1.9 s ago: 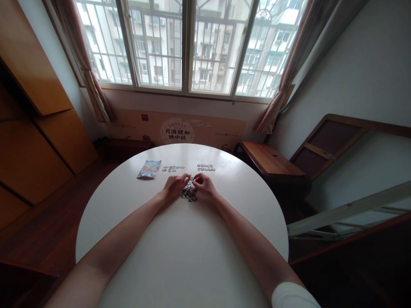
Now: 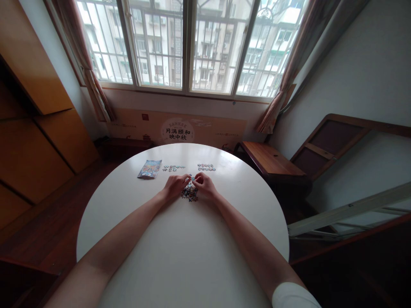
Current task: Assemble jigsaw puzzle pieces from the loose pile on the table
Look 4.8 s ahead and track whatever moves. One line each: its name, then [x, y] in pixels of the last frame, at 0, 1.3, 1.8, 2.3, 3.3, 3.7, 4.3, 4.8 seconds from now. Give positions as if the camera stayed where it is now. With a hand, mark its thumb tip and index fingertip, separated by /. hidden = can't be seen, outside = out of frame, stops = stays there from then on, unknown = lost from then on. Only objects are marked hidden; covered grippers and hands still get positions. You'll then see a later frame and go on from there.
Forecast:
right hand: [193, 182]/[195, 180] [193, 182]/[195, 180] [193, 182]/[195, 180] [194, 180]/[196, 178] [201, 180]/[202, 179] [199, 180]/[198, 182] [194, 181]/[198, 177] [194, 181]/[197, 175]

